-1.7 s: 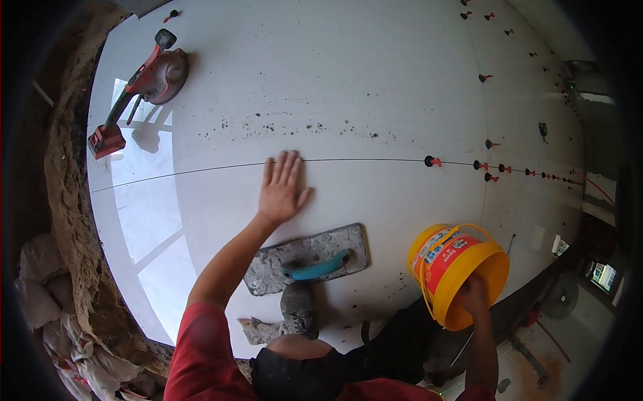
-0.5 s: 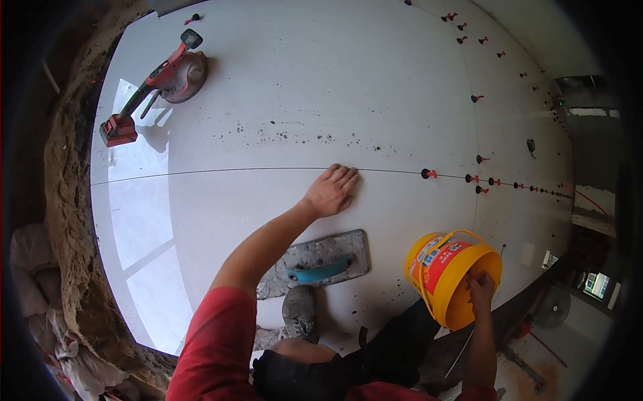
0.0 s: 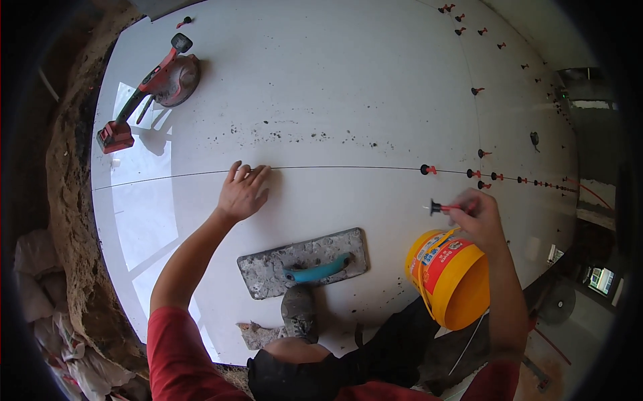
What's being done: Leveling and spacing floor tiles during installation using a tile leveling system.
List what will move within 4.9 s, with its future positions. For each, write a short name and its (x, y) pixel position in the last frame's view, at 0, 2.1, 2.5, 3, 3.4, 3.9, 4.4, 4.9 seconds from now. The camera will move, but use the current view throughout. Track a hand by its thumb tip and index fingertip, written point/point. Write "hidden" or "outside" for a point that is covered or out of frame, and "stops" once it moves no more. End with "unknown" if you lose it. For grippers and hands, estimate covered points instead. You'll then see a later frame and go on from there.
red plastic hook wrench: hidden (365, 202) (393, 228) stops
red and black tile leveler: (439, 208) (354, 165) (364, 165) (370, 170) (369, 172) (365, 176) (370, 167) (365, 175)
left hand: (266, 191)/(266, 166) (361, 163)/(357, 182) (366, 163)/(366, 178) (367, 165)/(369, 178) (367, 165)/(368, 179) (368, 165)/(369, 177) (364, 165)/(363, 180) (361, 164)/(366, 176)
right hand: (455, 213)/(457, 209) (369, 199)/(371, 183) (359, 174)/(363, 164) (364, 175)/(361, 169) (365, 176)/(361, 170) (360, 177)/(368, 175) (367, 169)/(361, 167) (355, 178)/(361, 173)

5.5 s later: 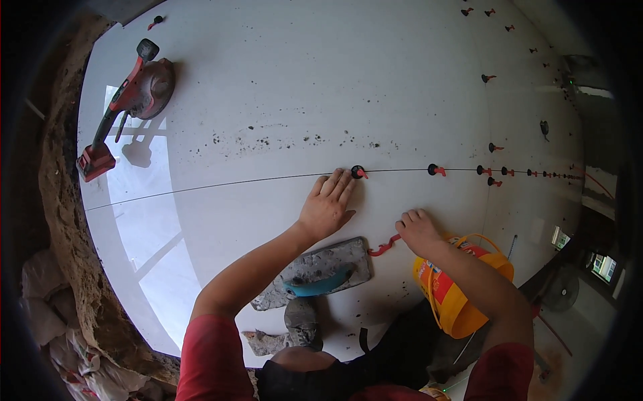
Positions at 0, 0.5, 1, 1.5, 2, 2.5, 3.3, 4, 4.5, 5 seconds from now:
red plastic hook wrench: (392, 241) (403, 164) (376, 175) (368, 180) (343, 190) (374, 191) (392, 185) stops
tile float with teal handle: (313, 273) (313, 273) (313, 273) (313, 273) (313, 273) (313, 273) (313, 273) (313, 273) (282, 257) (178, 307)
left hand: (353, 211)/(349, 182) (328, 218)/(327, 179) (353, 188)/(357, 165) (361, 178)/(352, 172) (360, 176)/(352, 172) (319, 220)/(315, 185) (252, 211)/(249, 186) (296, 259)/(286, 245) (297, 278)/(293, 264) (306, 342)/(296, 334)
right hand: (404, 236)/(402, 227) (410, 175)/(412, 166) (377, 179)/(383, 175) (365, 182)/(365, 196) (345, 177)/(343, 196) (379, 187)/(382, 172) (382, 216)/(404, 183) (502, 295)/(512, 287) (490, 276)/(494, 270) (501, 274)/(500, 277)

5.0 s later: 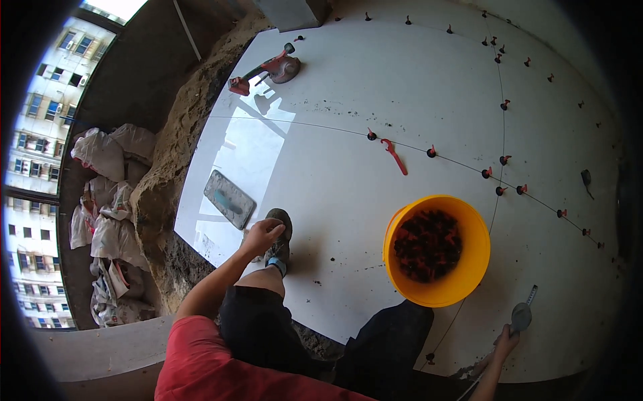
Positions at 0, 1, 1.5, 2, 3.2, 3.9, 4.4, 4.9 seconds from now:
rubber mallet: (520, 318) (324, 171) (285, 149) (274, 151) (316, 180) (266, 158) (286, 153) (311, 176)
left hand: (281, 226)/(280, 223) (310, 155)/(318, 134) (274, 144)/(283, 129) (272, 142)/(281, 128) (335, 153)/(344, 131) (274, 143)/(283, 127) (272, 145)/(282, 128) (290, 143)/(298, 127)
right hand: (510, 326)/(508, 331) (324, 206)/(326, 204) (280, 172)/(285, 174) (272, 173)/(278, 171) (307, 201)/(300, 211) (268, 175)/(276, 176) (284, 175)/(291, 181) (306, 202)/(313, 205)

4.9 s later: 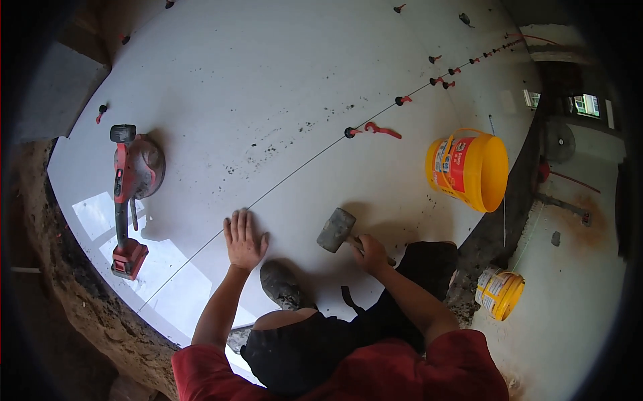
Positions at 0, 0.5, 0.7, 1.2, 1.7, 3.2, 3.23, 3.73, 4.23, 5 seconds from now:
yellow bucket with red label: (467, 170) (467, 169) (468, 172) (447, 226) stops
rubber mallet: (338, 231) (341, 244) stops
red and black tile leveler: hidden hidden hidden hidden hidden (283, 210) (284, 200) (278, 184) hidden hidden
left hand: (266, 234)/(249, 211) (306, 206)/(298, 175) (264, 239)/(251, 211) (193, 292)/(171, 277) (278, 177)/(272, 178) (286, 235)/(270, 208) (285, 232)/(265, 202) (272, 239)/(251, 212) (272, 239)/(250, 212) (267, 195)/(264, 203)
right hand: (353, 249)/(360, 242) (467, 196)/(486, 186) (464, 196)/(470, 188) (453, 229)/(442, 220) (450, 200)/(442, 195) (293, 213)/(295, 218) (292, 204)/(294, 210) (295, 181)/(293, 181) (276, 195)/(279, 196) (271, 195)/(269, 191)

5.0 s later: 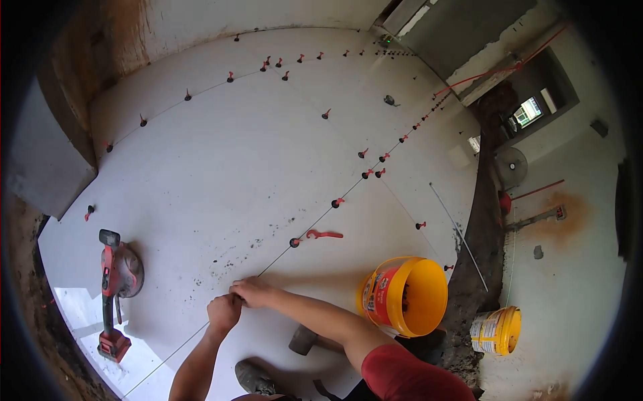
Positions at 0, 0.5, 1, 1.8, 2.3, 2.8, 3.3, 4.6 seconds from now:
red plastic hook wrench: (325, 235) (325, 235) (325, 235) (272, 279) (250, 287) (242, 306) (255, 301) hidden
left hand: (239, 298)/(238, 305) (243, 293)/(241, 302) (242, 291)/(245, 301) (241, 333)/(229, 309) (242, 297)/(238, 290) (243, 296)/(236, 295) (246, 300)/(239, 287) (251, 327)/(235, 309)
right hand: (242, 298)/(240, 294) (250, 293)/(242, 293) (241, 297)/(245, 293) (275, 284)/(285, 286) (251, 290)/(261, 291) (242, 299)/(242, 315) (255, 299)/(252, 314) (425, 295)/(423, 294)

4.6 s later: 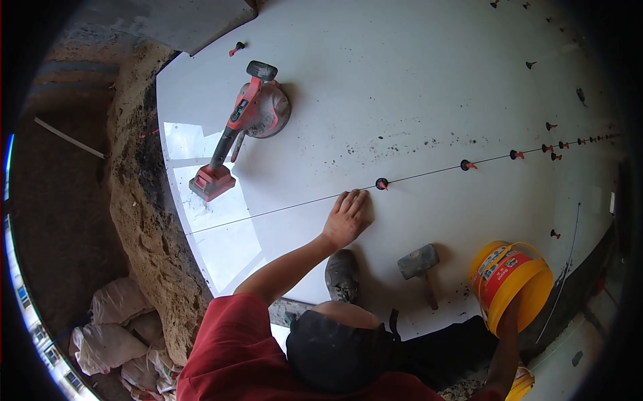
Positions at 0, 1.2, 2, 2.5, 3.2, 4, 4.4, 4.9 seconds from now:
red plastic hook wrench: hidden (428, 203) (348, 208) (354, 214) (311, 208) (291, 212) (319, 211) (365, 218)
red and black tile leveler: hidden (392, 215) (326, 222) (330, 235) (315, 200) (315, 202) (315, 202) (309, 206)
left hand: (369, 224)/(365, 198) (259, 210)/(257, 211) (325, 223)/(329, 221) (334, 241)/(330, 230) (303, 244)/(292, 213) (286, 220)/(287, 216) (308, 203)/(308, 212) (311, 209)/(306, 215)
right hand: (517, 299)/(516, 296) (410, 218)/(410, 212) (337, 217)/(340, 218) (344, 231)/(343, 228) (326, 203)/(324, 202) (306, 208)/(306, 206) (324, 224)/(330, 214) (313, 204)/(310, 196)

